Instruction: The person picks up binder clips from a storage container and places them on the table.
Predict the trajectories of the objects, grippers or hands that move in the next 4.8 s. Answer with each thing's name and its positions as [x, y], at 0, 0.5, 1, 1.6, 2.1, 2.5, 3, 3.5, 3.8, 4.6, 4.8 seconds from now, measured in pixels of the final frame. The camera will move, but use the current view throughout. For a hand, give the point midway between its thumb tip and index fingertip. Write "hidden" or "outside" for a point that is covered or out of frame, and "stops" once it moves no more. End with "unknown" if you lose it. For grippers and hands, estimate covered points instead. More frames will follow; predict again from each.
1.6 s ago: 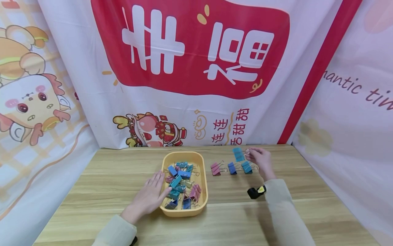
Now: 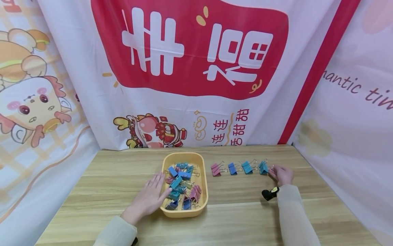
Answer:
right hand: [270, 165] [272, 165] [273, 166] [272, 150] [248, 137] [221, 142] [195, 157] [183, 167] [182, 172] stops

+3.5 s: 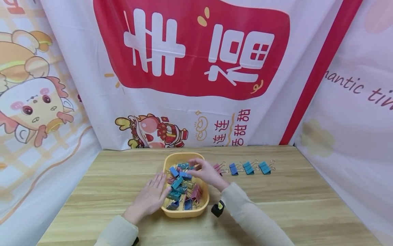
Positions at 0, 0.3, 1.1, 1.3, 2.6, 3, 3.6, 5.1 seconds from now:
blue binder clip: [185, 176] [185, 175] [184, 175] [185, 175] [212, 152] [228, 145] [255, 142] [280, 167]
right hand: [184, 168] [183, 172] [184, 176] [185, 174] [215, 144] [232, 137] [260, 137] [284, 162]

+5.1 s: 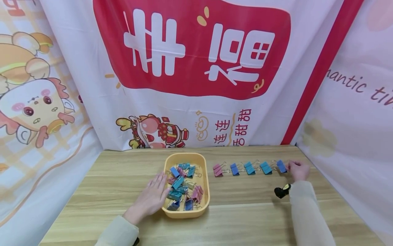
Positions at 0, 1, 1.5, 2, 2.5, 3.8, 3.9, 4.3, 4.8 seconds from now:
right hand: [285, 162] [286, 165] [288, 161] [278, 141] [251, 131] [192, 180] [191, 182] [191, 186] [192, 189]

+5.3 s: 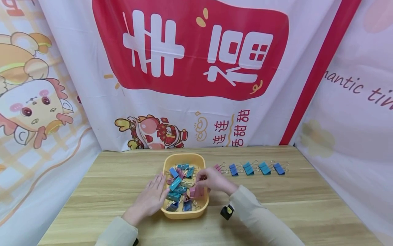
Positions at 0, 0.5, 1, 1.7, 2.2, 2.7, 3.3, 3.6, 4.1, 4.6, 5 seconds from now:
pink binder clip: [197, 191] [201, 181] [212, 171] [218, 180] [220, 183] stops
right hand: [194, 184] [202, 173] [217, 164] [224, 173] [225, 176] [225, 176] [225, 171] [219, 169] [200, 176] [185, 190] [180, 195]

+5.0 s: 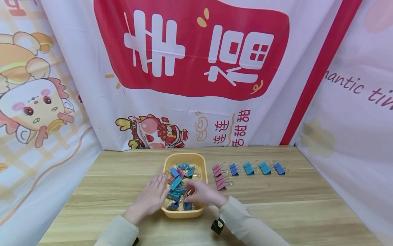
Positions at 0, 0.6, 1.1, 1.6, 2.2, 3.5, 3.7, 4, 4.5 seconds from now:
pink binder clip: [184, 197] [183, 198] [183, 195] [187, 188] [203, 179] [234, 178] [237, 181] stops
right hand: [181, 194] [178, 197] [178, 195] [182, 186] [199, 171] [231, 170] [233, 174] [234, 177] [236, 177]

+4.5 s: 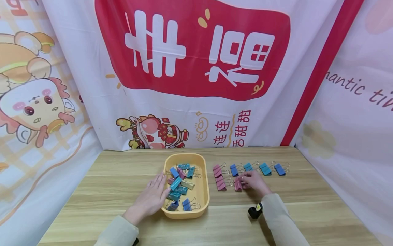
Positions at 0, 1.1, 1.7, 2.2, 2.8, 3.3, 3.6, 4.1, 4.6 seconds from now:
right hand: [237, 177] [243, 174] [232, 161] [211, 168] [194, 184] [187, 195] [185, 200] [181, 205] [182, 206]

